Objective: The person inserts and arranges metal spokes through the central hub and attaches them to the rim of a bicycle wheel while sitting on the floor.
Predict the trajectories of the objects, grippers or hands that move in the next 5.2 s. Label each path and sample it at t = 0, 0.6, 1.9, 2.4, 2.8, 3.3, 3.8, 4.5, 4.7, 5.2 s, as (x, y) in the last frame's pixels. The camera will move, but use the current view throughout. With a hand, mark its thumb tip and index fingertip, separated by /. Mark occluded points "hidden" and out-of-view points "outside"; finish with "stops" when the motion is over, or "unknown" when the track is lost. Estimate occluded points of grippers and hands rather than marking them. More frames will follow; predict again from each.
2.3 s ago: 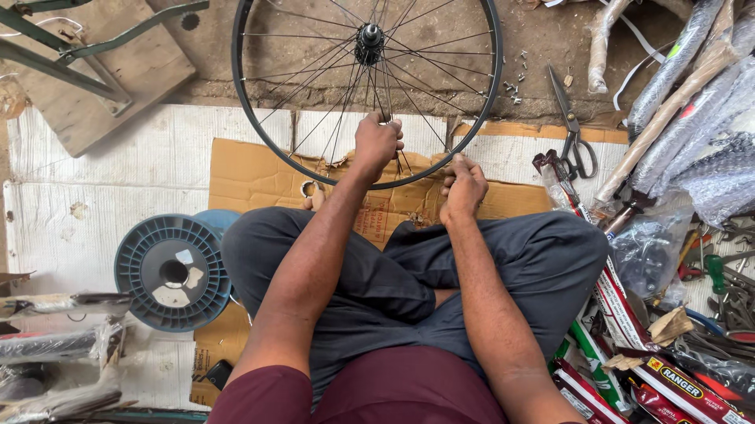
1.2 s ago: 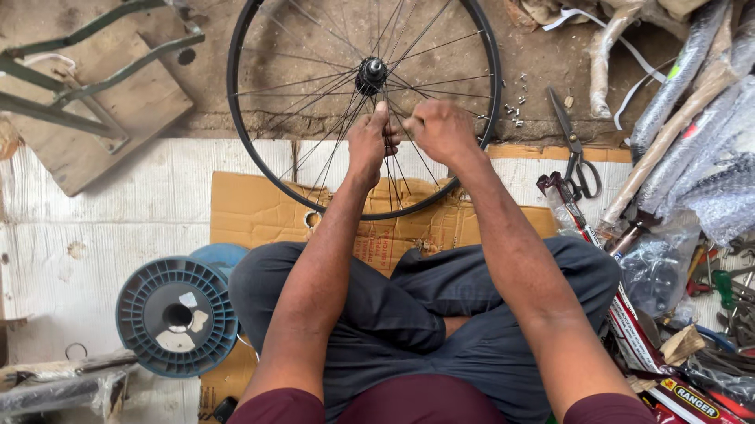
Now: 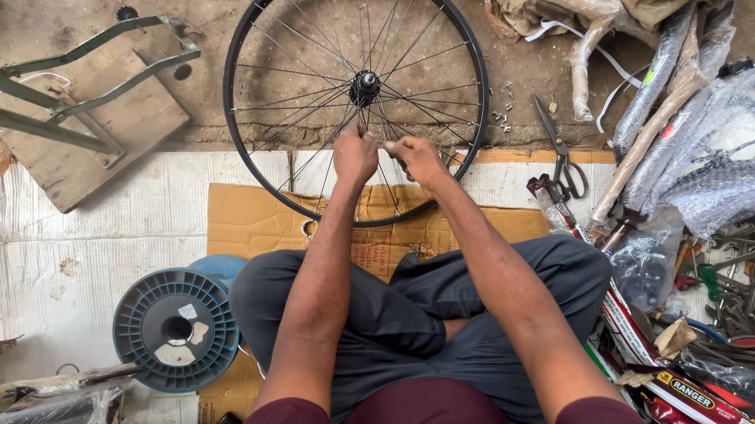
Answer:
black spoked bicycle wheel: (360, 92) (368, 90) (366, 94) (378, 97) (376, 102) (383, 95) (393, 106) (385, 141) stops
thin metal spoke: (387, 130) (402, 138) (404, 133) (423, 134) (413, 141) (417, 145) (421, 152) (433, 152) stops
left hand: (371, 134)/(369, 142) (362, 141)/(355, 141) (418, 139)/(413, 138) (433, 117)/(418, 120) (426, 146)/(421, 144) (442, 190)/(432, 192) (448, 198)/(444, 199) (461, 186)/(449, 186) stops
right hand: (389, 146)/(391, 157) (411, 172)/(416, 176) (424, 187)/(431, 183) (513, 193)/(509, 183) (498, 178)/(493, 170) (484, 169)/(480, 163) (495, 199)/(492, 193) (459, 212)/(465, 212) stops

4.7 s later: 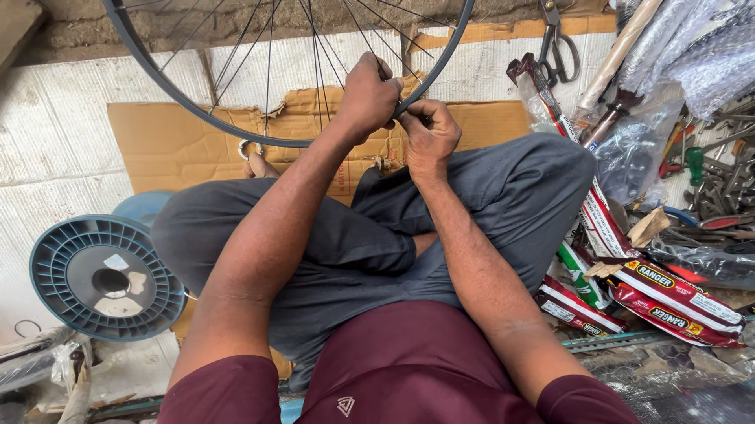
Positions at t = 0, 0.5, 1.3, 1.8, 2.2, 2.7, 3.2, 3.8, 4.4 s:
black spoked bicycle wheel: (289, 18) (288, 15) outside outside outside outside outside outside outside
left hand: (400, 77)/(385, 78) (398, 77)/(384, 77) (396, 90)/(387, 100) (408, 84)/(391, 100) (414, 79)/(396, 90) (400, 80)/(389, 96) (394, 89)/(384, 99) (392, 93)/(369, 97) (408, 70)/(393, 65)
right hand: (401, 112)/(408, 110) (401, 110)/(412, 108) (402, 111)/(403, 104) (404, 112)/(406, 104) (407, 109)/(411, 101) (442, 82)/(442, 75) (464, 74)/(459, 64) (436, 69)/(434, 66) (428, 78)/(424, 71)

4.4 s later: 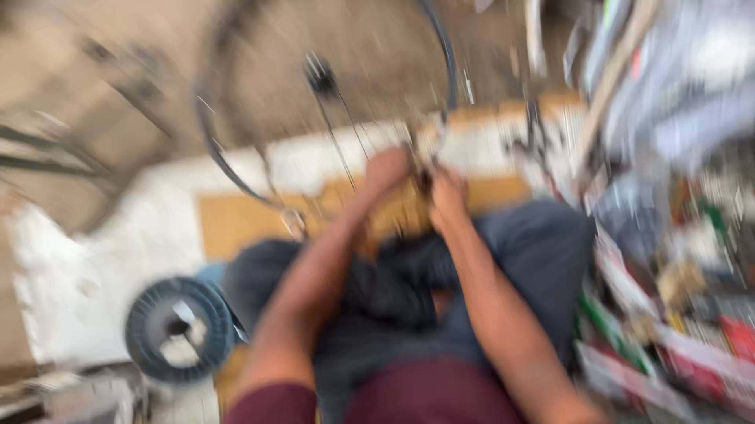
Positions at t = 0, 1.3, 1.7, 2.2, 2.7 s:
black spoked bicycle wheel: (323, 80) (324, 106) (327, 96) (328, 84) (327, 88)
left hand: (414, 159)/(403, 156) (420, 165)/(415, 168) stops
right hand: (430, 163)/(427, 158) (424, 182)/(428, 179) (424, 180)/(430, 177) stops

